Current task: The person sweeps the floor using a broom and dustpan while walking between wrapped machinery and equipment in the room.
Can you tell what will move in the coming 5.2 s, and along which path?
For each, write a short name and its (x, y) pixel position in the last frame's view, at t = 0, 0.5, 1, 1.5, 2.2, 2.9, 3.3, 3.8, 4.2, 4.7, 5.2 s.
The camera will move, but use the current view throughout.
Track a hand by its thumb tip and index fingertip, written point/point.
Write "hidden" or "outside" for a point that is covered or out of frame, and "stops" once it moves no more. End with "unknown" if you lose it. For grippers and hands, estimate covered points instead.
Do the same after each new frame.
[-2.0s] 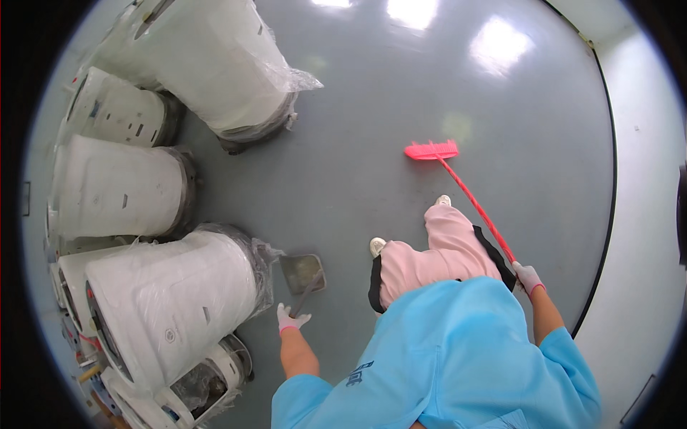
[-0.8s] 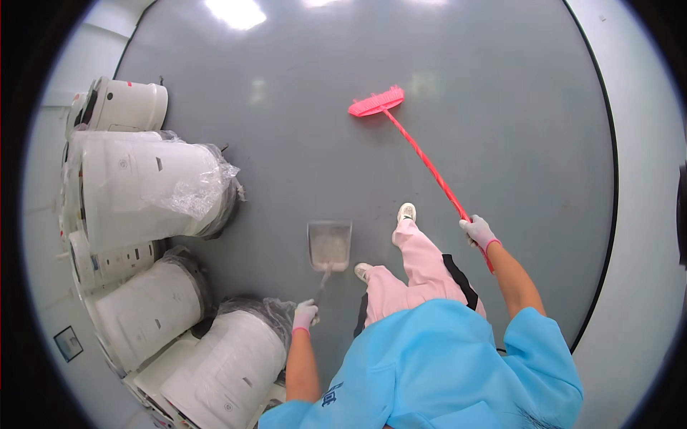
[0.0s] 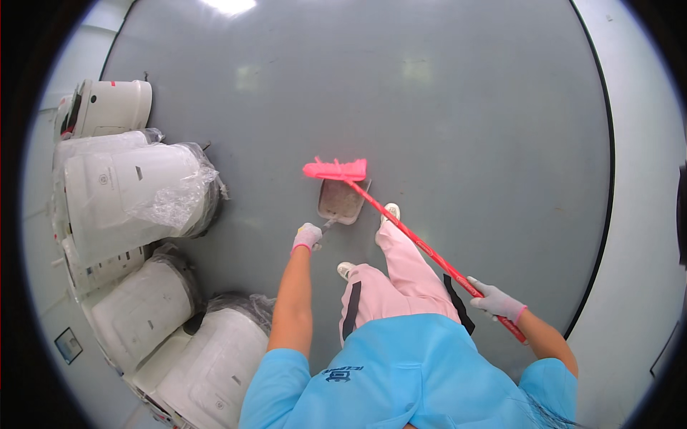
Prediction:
red broom with pink bristles: (391, 218) (396, 183) (396, 240) (395, 236) (344, 255) (324, 243) (329, 314) (281, 268) (350, 275) (404, 301) (401, 322)
gray long-handled dustpan: (341, 202) (339, 204) (336, 212) (338, 218) (313, 245) (300, 263) (302, 265) (305, 283) (311, 319) (322, 341) (321, 363)
left hand: (318, 235)/(318, 237) (315, 250)/(318, 248) (312, 253)/(314, 252) (315, 259)/(317, 259) (314, 271)/(314, 272) (303, 283)/(306, 289) (307, 284)/(310, 279) (309, 324)/(307, 328) (308, 342)/(307, 345) (314, 362)/(313, 367) (316, 378)/(316, 383)
right hand: (478, 304)/(475, 278) (474, 269)/(471, 240) (491, 318)/(485, 289) (461, 315)/(460, 286) (417, 328)/(419, 300) (395, 310)/(397, 278) (407, 372)/(412, 340) (356, 305)/(347, 287) (406, 312)/(409, 300) (442, 345)/(446, 340) (437, 358)/(441, 354)

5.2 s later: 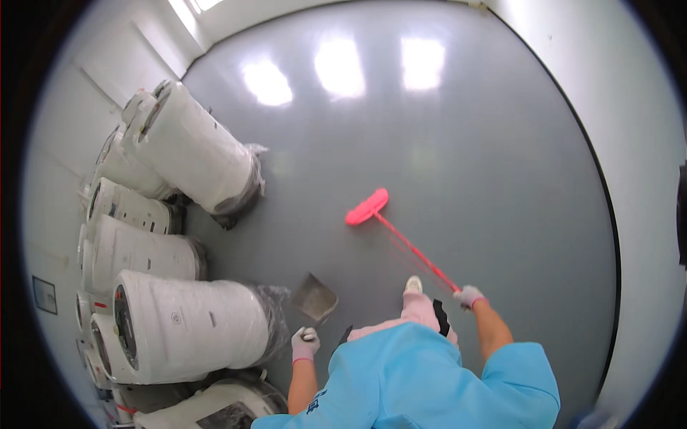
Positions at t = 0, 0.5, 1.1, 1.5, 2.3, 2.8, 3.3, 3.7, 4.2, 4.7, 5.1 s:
red broom with pink bristles: (406, 242) (399, 302) (408, 285) (411, 198) (416, 367) (412, 313) (418, 386) (402, 385) (311, 318) (356, 360) (319, 348)
gray long-handled dustpan: (315, 299) (322, 332) (316, 333) (316, 322) (315, 343) (316, 367) (325, 398) (309, 409) (299, 402) (292, 393) (290, 400)
left hand: (303, 326)/(302, 332) (302, 355)/(300, 360) (298, 364)/(297, 369) (294, 371)/(303, 373) (293, 372)/(294, 377) (295, 398)/(298, 403) (305, 422)/(308, 427) (303, 428)/outside outside (300, 420)/(302, 422) outside
right hand: (457, 295)/(461, 297) (432, 386)/(435, 391) (439, 376)/(441, 386) (419, 245)/(419, 260) outside (430, 390)/(435, 394) outside outside (370, 362)/(378, 368) (427, 417)/(438, 415) (393, 395)/(406, 397)

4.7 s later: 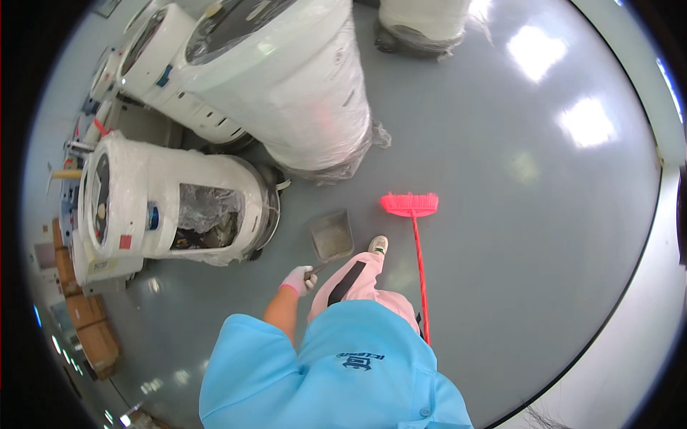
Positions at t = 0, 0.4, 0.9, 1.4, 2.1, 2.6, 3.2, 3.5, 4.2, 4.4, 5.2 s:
red broom with pink bristles: (420, 261) (419, 223) (413, 296) (363, 295) (409, 292) (421, 338) (435, 302) (420, 348) (470, 309) (415, 324) (396, 360)
gray long-handled dustpan: (332, 236) (326, 242) (319, 307) (306, 353) (311, 343) (320, 314) (330, 319) (331, 318) (323, 289) (312, 290) (298, 300)
left hand: (309, 268)/(311, 272) (306, 287)/(307, 294) (313, 338)/(315, 343) (301, 376)/(303, 381) (290, 366)/(289, 372) (293, 346)/(294, 353) (295, 338)/(298, 344) (304, 327)/(301, 333) (275, 303)/(273, 309) (265, 293)/(262, 299) (255, 287)/(250, 293)
right hand: (429, 360)/(431, 365) (437, 320)/(438, 330) (450, 387)/(454, 390) (433, 353)/(441, 353) (442, 361)/(445, 363) (424, 420)/(422, 424) (422, 368)/(421, 370) (395, 426)/(396, 427) (418, 338)/(413, 341) (349, 368)/(347, 367) (330, 383)/(327, 384)

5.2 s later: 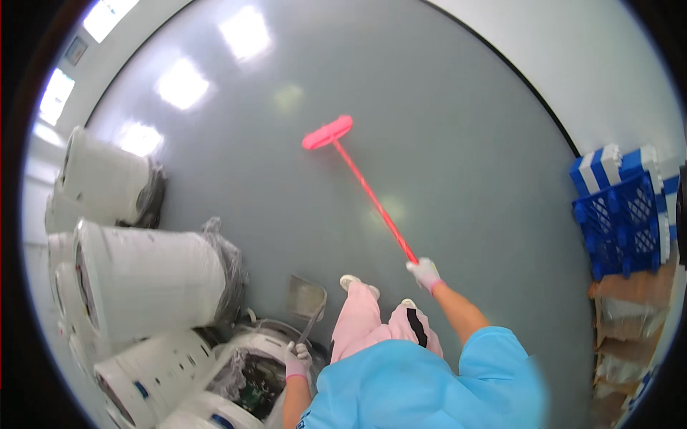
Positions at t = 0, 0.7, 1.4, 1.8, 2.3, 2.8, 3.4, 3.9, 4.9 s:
red broom with pink bristles: (366, 188) (425, 295) (332, 314) (337, 337) (373, 353) (431, 335) (411, 356) (480, 324) (453, 263)
gray long-handled dustpan: (307, 298) (331, 336) (349, 394) (349, 403) (356, 397) (386, 400) (392, 398) (376, 388) (393, 409)
left hand: (291, 341)/(294, 346) (338, 376)/(343, 381) (368, 413)/(372, 415) (378, 419)/(382, 419) (388, 417)/(392, 418) (400, 419)/(406, 422) (388, 428)/outside (373, 425)/(378, 427) outside
right hand: (411, 265)/(418, 270) (488, 353)/(491, 350) (425, 331)/(435, 329) (423, 346)/(436, 337) (461, 350)/(471, 339) (523, 328)/(529, 321) (489, 342)/(496, 336) (550, 331)/(556, 327) (458, 307)/(461, 312)

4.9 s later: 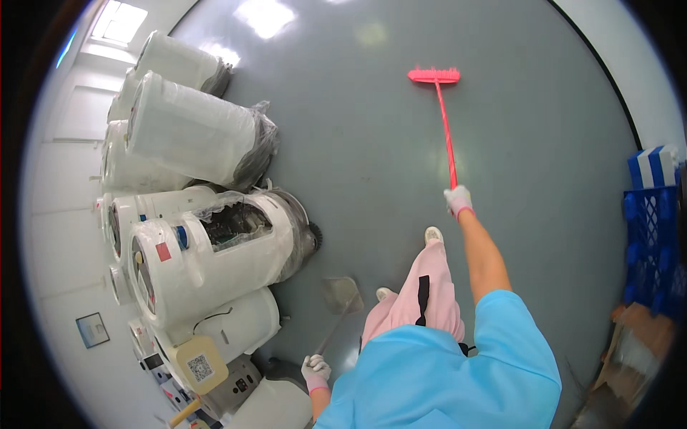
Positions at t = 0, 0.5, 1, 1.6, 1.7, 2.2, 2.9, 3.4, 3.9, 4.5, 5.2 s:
red broom with pink bristles: (447, 128) (425, 242) (408, 290) (418, 366) (422, 363) (383, 344) (383, 366) (373, 378) (299, 381) (338, 390) (272, 398)
gray long-handled dustpan: (342, 295) (336, 310) (330, 313) (340, 333) (340, 338) (333, 350) (340, 367) (356, 387) (349, 398) (346, 398) (345, 402)
left hand: (306, 357)/(308, 360) (298, 355)/(299, 360) (305, 363)/(306, 369) (313, 380)/(314, 384) (314, 382)/(315, 385) (315, 395)/(316, 397) (336, 417)/(339, 418) (348, 424)/(350, 425) outside stops
right hand: (448, 187)/(451, 196) (425, 321)/(430, 325) (405, 336)/(408, 340) outside outside (417, 410)/(420, 412) (427, 411)/(435, 408) (441, 426)/(450, 425) (340, 404)/(345, 407) (386, 427)/(394, 424) (304, 409)/(308, 409)

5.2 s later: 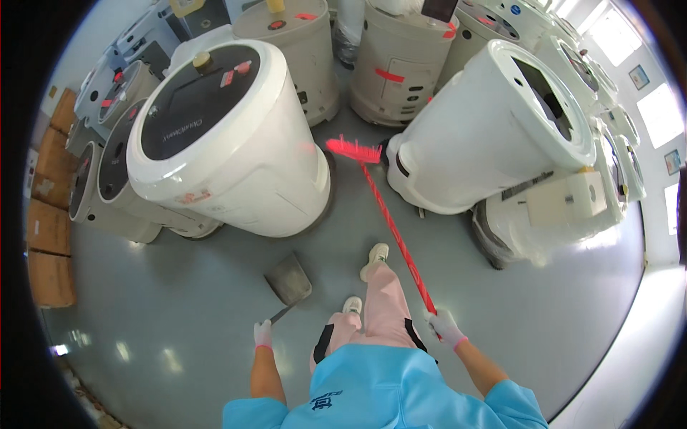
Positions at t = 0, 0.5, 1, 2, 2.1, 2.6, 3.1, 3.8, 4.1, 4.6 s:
red broom with pink bristles: (390, 222) (381, 168) (386, 161) (397, 187) (402, 198) (400, 161) (405, 221) (404, 201) (400, 231) (396, 273)
left hand: (266, 319)/(264, 322) (249, 133)/(234, 101) (278, 109)/(272, 72) (278, 104)/(269, 69) (274, 108)/(266, 72) (281, 104)/(269, 71) (278, 101)/(273, 67) (279, 97)/(273, 68) (279, 97)/(272, 66) (245, 114)/(230, 86)
right hand: (427, 315)/(430, 323) (416, 238)/(422, 241) (426, 228)/(431, 236) (441, 258)/(444, 268) (449, 271)/(451, 281) (435, 224)/(435, 239) (461, 304)/(460, 314) (435, 269)/(434, 283) (425, 302)/(423, 316) (427, 361)/(425, 370)

